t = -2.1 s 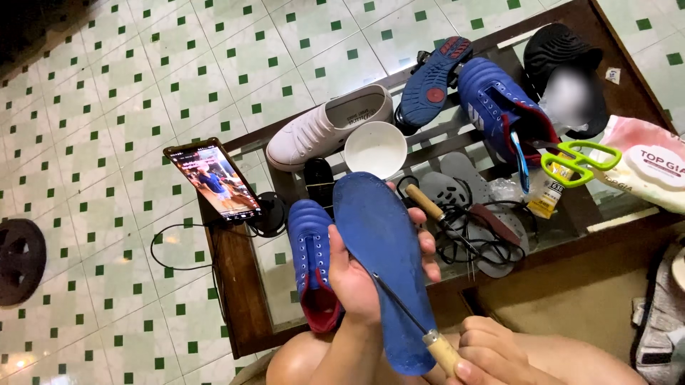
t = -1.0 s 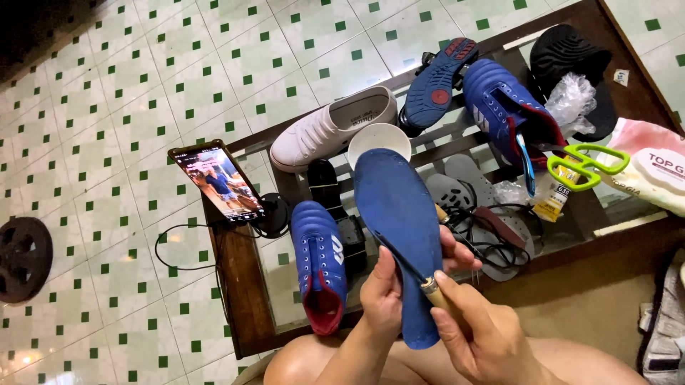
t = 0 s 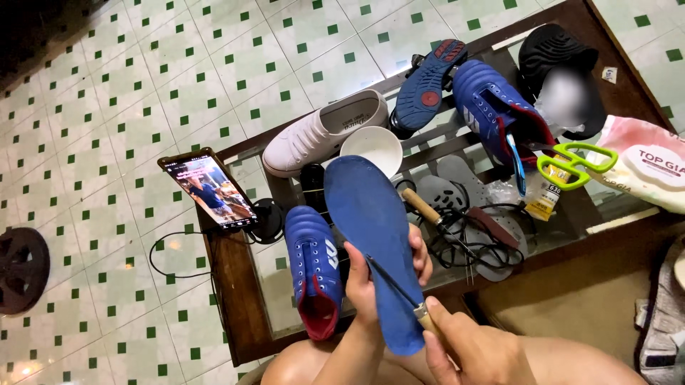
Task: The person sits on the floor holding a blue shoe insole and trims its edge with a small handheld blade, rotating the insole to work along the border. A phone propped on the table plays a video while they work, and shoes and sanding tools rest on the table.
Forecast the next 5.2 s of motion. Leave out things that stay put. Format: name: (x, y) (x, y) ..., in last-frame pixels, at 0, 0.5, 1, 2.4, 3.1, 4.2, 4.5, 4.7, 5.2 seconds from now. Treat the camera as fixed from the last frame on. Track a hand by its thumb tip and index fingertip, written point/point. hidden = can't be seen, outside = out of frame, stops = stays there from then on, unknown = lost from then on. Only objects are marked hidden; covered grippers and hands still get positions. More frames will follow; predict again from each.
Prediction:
blue shoe insole: (385, 251) (393, 254) (413, 231) (412, 226) (407, 223) stops
wooden-handled blade tool: (418, 309) (420, 305) (443, 279) (435, 276) (436, 274) (423, 274) stops
left hand: (343, 241)/(406, 226) (358, 259)/(423, 238) (417, 290)/(431, 229) (423, 273)/(426, 226) (421, 271)/(419, 223) stops
right hand: (434, 332)/(433, 302) (434, 332)/(423, 294) (452, 312)/(443, 270) (449, 314)/(440, 277) (454, 309)/(441, 275) (446, 313)/(428, 281) (445, 313)/(435, 277) (444, 316)/(430, 281) (445, 316)/(429, 283)

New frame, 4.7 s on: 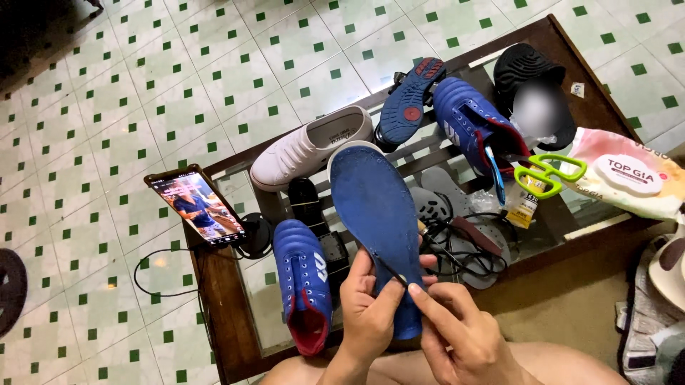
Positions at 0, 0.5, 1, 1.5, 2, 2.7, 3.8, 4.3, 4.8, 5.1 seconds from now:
blue shoe insole: (387, 238) (388, 240) (386, 239) (452, 301) (451, 322) (454, 325) (451, 326) (451, 325) stops
wooden-handled blade tool: (407, 286) (406, 285) (412, 288) (511, 275) (490, 274) (488, 278) (483, 281) stops
left hand: (403, 280)/(400, 234) (404, 279)/(400, 235) (403, 280)/(398, 237) (410, 345)/(449, 295) (402, 345)/(450, 305) (407, 345)/(457, 309) (407, 348)/(453, 315) (410, 346)/(458, 312) (405, 345)/(452, 307) (401, 343)/(451, 304)
right hand: (429, 325)/(413, 292) (429, 325)/(413, 294) (434, 325)/(417, 295) (544, 293)/(512, 264) (514, 273)/(488, 264) (510, 270)/(486, 266) (507, 276)/(482, 266) (498, 288)/(478, 272) (499, 269)/(481, 268) (495, 271)/(476, 273)

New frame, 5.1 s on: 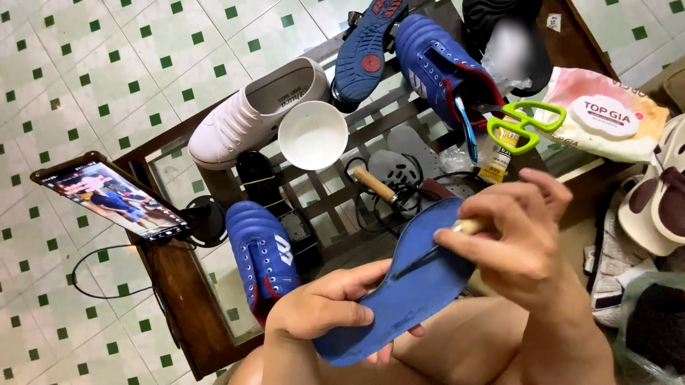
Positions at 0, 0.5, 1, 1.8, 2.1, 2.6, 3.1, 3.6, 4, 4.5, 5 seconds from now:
blue shoe insole: (409, 293) (411, 290) (409, 290) (408, 291) (404, 288) (409, 290) (404, 291) (401, 288) (394, 272) (384, 233) (356, 243)
wooden-handled blade tool: (441, 245) (439, 243) (438, 242) (437, 244) (431, 248) (435, 247) (435, 247) (433, 246) (466, 214) (410, 285) (394, 287)
left hand: (360, 321)/(414, 271) (360, 322)/(412, 268) (360, 322)/(413, 266) (359, 321)/(412, 269) (360, 322)/(412, 270) (364, 325)/(415, 267) (356, 322)/(410, 267) (355, 322)/(409, 265) (355, 315)/(403, 254) (344, 240)/(382, 202) (289, 236)/(380, 225)
right hand: (457, 233)/(436, 238) (453, 237)/(435, 235) (453, 234)/(434, 233) (450, 233)/(437, 229) (448, 233)/(433, 234) (448, 228)/(436, 232) (447, 238)/(434, 231) (449, 238)/(436, 231) (494, 226)/(465, 209) (408, 290)/(402, 277) (396, 296)/(390, 272)

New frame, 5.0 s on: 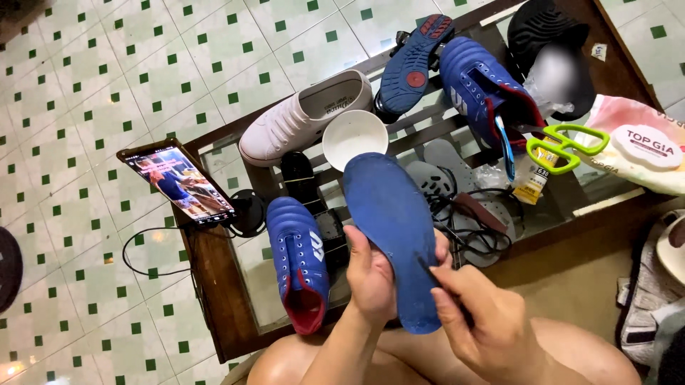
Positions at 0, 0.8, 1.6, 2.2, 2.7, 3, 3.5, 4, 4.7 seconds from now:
blue shoe insole: (405, 241) (388, 238) (374, 249) (379, 251) (380, 251) stops
wooden-handled blade tool: (439, 286) (405, 286) (394, 292) (395, 291) (396, 287) (396, 289) (394, 294) (396, 286) (399, 285)
left hand: (341, 227)/(429, 226) (340, 231)/(403, 192) (302, 236)/(384, 183) (313, 237)/(396, 188) (313, 240)/(398, 191) (313, 236)/(398, 191) (312, 234)/(396, 192) (313, 232)/(396, 191) (318, 228)/(403, 192)
right hand: (440, 294)/(437, 271) (413, 304)/(411, 281) (403, 313)/(398, 291) (403, 312)/(397, 297) (406, 307)/(401, 294) (405, 317)/(398, 300) (405, 317)/(396, 301) (409, 306)/(401, 292) (412, 300)/(404, 286)

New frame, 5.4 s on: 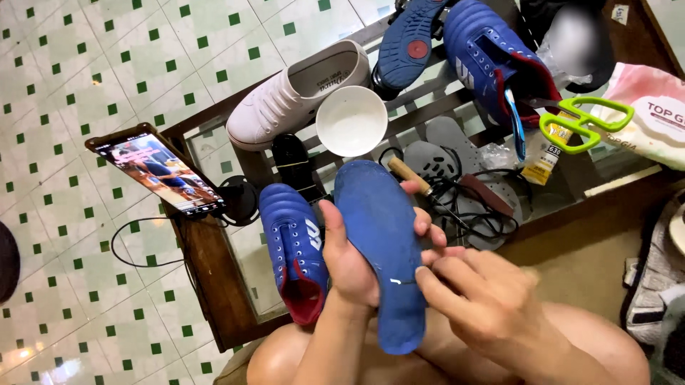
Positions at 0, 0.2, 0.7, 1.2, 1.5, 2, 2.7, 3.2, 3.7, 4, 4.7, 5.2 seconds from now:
blue shoe insole: (390, 255) (395, 258) (403, 260) (406, 263) stops
wooden-handled blade tool: (415, 281) (461, 256) (460, 261) (462, 261) (463, 261) (464, 262) (465, 260) (466, 260) (468, 257) (468, 256) (460, 262) (461, 258)
left hand: (315, 201)/(412, 180) (334, 195)/(425, 200) (337, 199)/(439, 202) (340, 201)/(441, 206) (343, 202)/(444, 210) (347, 200)/(450, 211) (347, 200)/(448, 213) (349, 201)/(451, 214) (351, 202)/(450, 215) stops
right hand: (432, 285)/(416, 269) (431, 262)/(419, 261) (424, 269)/(410, 259) (421, 262)/(415, 259) (424, 264)/(418, 261) (423, 269)/(417, 264) (424, 266)/(420, 264) (423, 267)/(421, 263) (426, 263)/(424, 256) (425, 266)/(424, 264) (427, 272)/(421, 272) (426, 268)/(419, 258)

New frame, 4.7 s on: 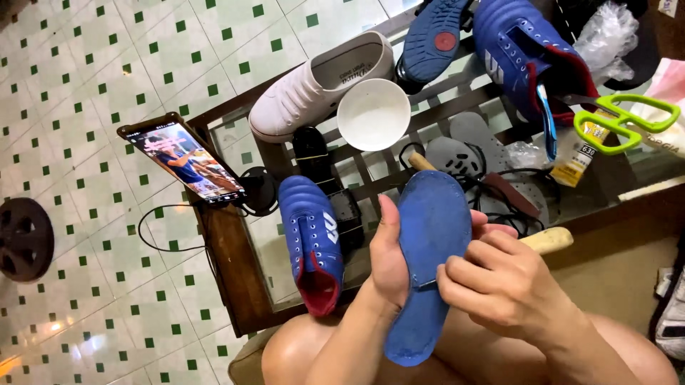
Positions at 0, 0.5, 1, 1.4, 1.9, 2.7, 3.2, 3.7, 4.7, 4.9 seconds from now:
left hand: (374, 195)/(472, 214) (373, 196)/(472, 212) (371, 197)/(470, 212) (367, 201)/(459, 206) (362, 198)/(464, 213) (361, 197)/(466, 212) (359, 195)/(464, 210) (365, 196)/(464, 210) (369, 196)/(469, 215) (371, 195)/(472, 215)
right hand: (451, 272)/(445, 272) (449, 267)/(443, 257) (450, 258)/(442, 254) (440, 267)/(434, 265) (439, 268)/(431, 264) (444, 260)/(436, 257) (442, 261)/(434, 255) (445, 261)/(435, 254) (444, 270)/(439, 265) (442, 269)/(440, 265)

